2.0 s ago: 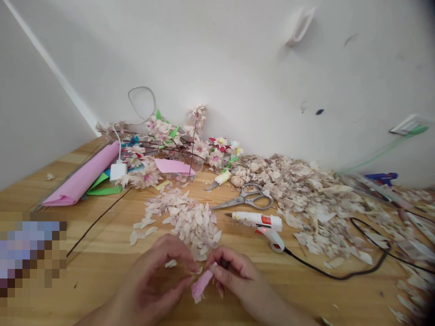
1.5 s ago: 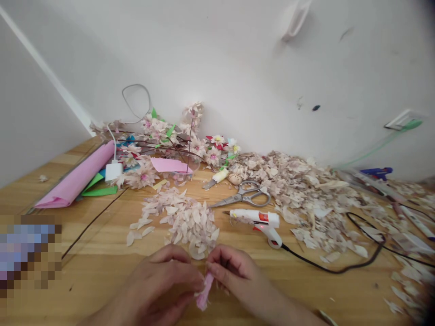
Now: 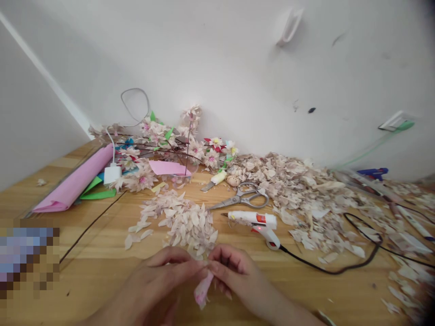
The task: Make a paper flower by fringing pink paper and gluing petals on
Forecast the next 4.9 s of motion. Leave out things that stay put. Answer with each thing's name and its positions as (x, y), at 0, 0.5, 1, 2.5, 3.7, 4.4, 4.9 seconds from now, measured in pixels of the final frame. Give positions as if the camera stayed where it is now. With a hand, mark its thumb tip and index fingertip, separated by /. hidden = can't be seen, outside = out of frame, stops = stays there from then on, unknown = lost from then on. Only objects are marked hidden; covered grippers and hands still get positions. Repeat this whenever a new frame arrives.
pink fringed paper flower: (203, 288) (191, 277) (194, 282) stops
white hot glue gun: (254, 221) (254, 221) (254, 221) (254, 221) (245, 250) (234, 255) (234, 255)
small pale petal: hidden hidden hidden hidden (180, 236) (186, 242) (186, 242)
left hand: (173, 310)/(210, 269) (184, 251)/(185, 232) (190, 265)/(192, 241) (170, 244)/(181, 235) (176, 236)/(166, 219) (183, 244)/(171, 227) (182, 243)/(170, 227)
right hand: (208, 262)/(211, 273) (200, 274)/(201, 270) (209, 267)/(203, 274) (282, 236)/(273, 225) (235, 260)/(237, 257) (229, 264)/(236, 266) (229, 264)/(238, 267)

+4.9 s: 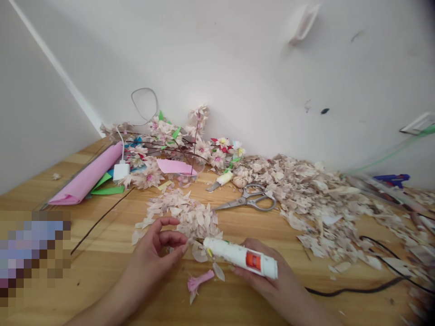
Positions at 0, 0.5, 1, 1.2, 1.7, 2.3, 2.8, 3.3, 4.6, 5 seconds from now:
pink fringed paper flower: (199, 281) (199, 281) (199, 281) (199, 281) (199, 281) (204, 293) (212, 279) hidden (212, 279) (211, 280)
white hot glue gun: (240, 257) (240, 258) (254, 235) (262, 220) (257, 223) stops
small pale petal: (191, 241) (191, 240) (191, 244) (190, 244) (190, 244) (192, 257) hidden hidden hidden hidden
left hand: (187, 242)/(176, 225) (187, 241)/(176, 224) (188, 244)/(177, 225) (186, 243)/(176, 224) (186, 244)/(176, 224) (184, 254)/(184, 233) (185, 280)/(214, 278) (184, 283)/(216, 282) (190, 282)/(213, 275) (191, 280)/(211, 276)
right hand: (234, 265)/(243, 269) (233, 264)/(242, 268) (247, 242)/(245, 239) (254, 228)/(251, 222) (271, 229)/(292, 209) (219, 283)/(205, 285) (226, 274)/(211, 276) (226, 276)/(213, 277) (223, 278)/(205, 276) (223, 277)/(206, 277)

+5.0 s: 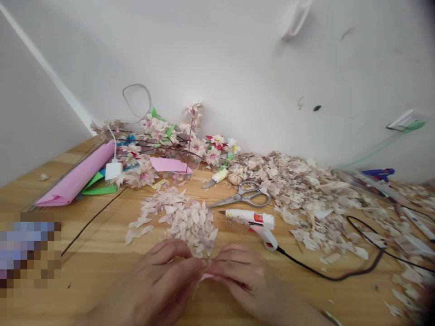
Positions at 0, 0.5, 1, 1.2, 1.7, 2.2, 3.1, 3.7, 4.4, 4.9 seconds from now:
pink fringed paper flower: (205, 276) (201, 270) (205, 271) (205, 271) (206, 272) (194, 282) stops
left hand: (185, 278)/(205, 273) (182, 276)/(199, 257) (188, 273)/(204, 265) (188, 270)/(204, 265) (190, 273)/(205, 265) (161, 223)/(161, 207) (165, 230)/(180, 213) (174, 222)/(182, 206) (179, 215)/(167, 206) (181, 219)/(172, 209)
right hand: (217, 273)/(200, 274) (220, 271)/(203, 270) (220, 275)/(206, 274) (222, 275)/(205, 276) (216, 273)/(202, 276) (208, 284)/(194, 271) (284, 231)/(274, 208) (248, 229)/(245, 225) stops

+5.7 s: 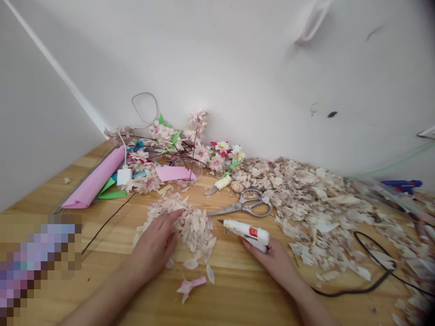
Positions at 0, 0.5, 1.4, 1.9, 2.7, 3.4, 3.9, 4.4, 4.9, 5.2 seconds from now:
white hot glue gun: (247, 232) (247, 232) (246, 232) (256, 234) (237, 259) (236, 259) (237, 259) (256, 232) stops
small pale petal: hidden hidden (168, 224) (183, 231) (193, 239) stops
left hand: (173, 231)/(183, 214) (167, 237)/(178, 216) (171, 226)/(168, 214) (181, 228)/(176, 216) (191, 235)/(185, 218) (193, 237)/(186, 219) stops
right hand: (245, 241)/(242, 235) (245, 242)/(242, 236) (245, 241)/(243, 238) (248, 242)/(244, 238) (232, 264)/(237, 266) (231, 264)/(236, 267) (231, 264)/(236, 266) (250, 239)/(250, 233) (244, 262)/(237, 257) (203, 283)/(192, 282)

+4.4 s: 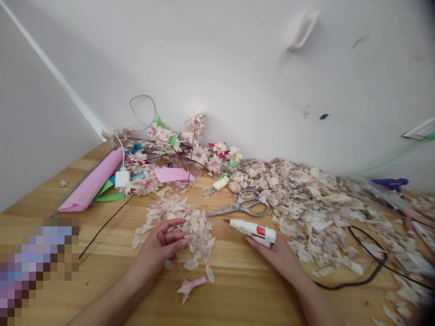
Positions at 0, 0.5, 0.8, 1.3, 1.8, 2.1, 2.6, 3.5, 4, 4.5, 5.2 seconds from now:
pink fringed paper flower: (191, 285) (191, 285) (191, 287) (207, 264) (210, 282) (210, 282) (211, 282) (209, 271) (210, 269) (213, 269) (195, 292)
small pale petal: (191, 240) (191, 241) (192, 239) (185, 233) (207, 274) (206, 277) (207, 277) (195, 266) (194, 265) hidden hidden
left hand: (191, 238)/(185, 220) (191, 240)/(185, 222) (190, 240)/(185, 222) (186, 233)/(178, 217) (196, 275)/(208, 254) (198, 279)/(213, 261) (198, 277)/(215, 273) (190, 284)/(207, 251) (192, 281)/(203, 243) (190, 279)/(214, 257) (183, 234)/(178, 223)
right hand: (248, 239)/(248, 233) (242, 260)/(236, 256) (203, 283)/(192, 283) (215, 264)/(215, 262) (216, 261)/(216, 265) (217, 262)/(217, 266) (218, 262)/(217, 266) (217, 261)/(220, 266) (219, 257)/(220, 263) (220, 256)/(223, 263) (199, 293)/(200, 292)

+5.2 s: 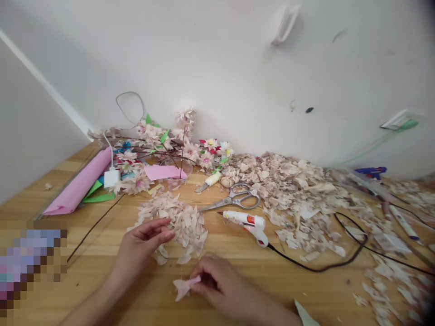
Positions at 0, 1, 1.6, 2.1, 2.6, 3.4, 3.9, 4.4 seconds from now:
left hand: (174, 230)/(169, 220) (169, 232)/(166, 219) (167, 229)/(163, 223) (167, 229)/(163, 217) (137, 211)/(134, 204) (119, 202)/(119, 212) (128, 245)/(136, 236) (133, 238)/(138, 228)
right hand: (191, 286)/(192, 285) (317, 224)/(304, 219) (266, 223)/(264, 225) (264, 243)/(254, 218) (243, 229)/(242, 223) stops

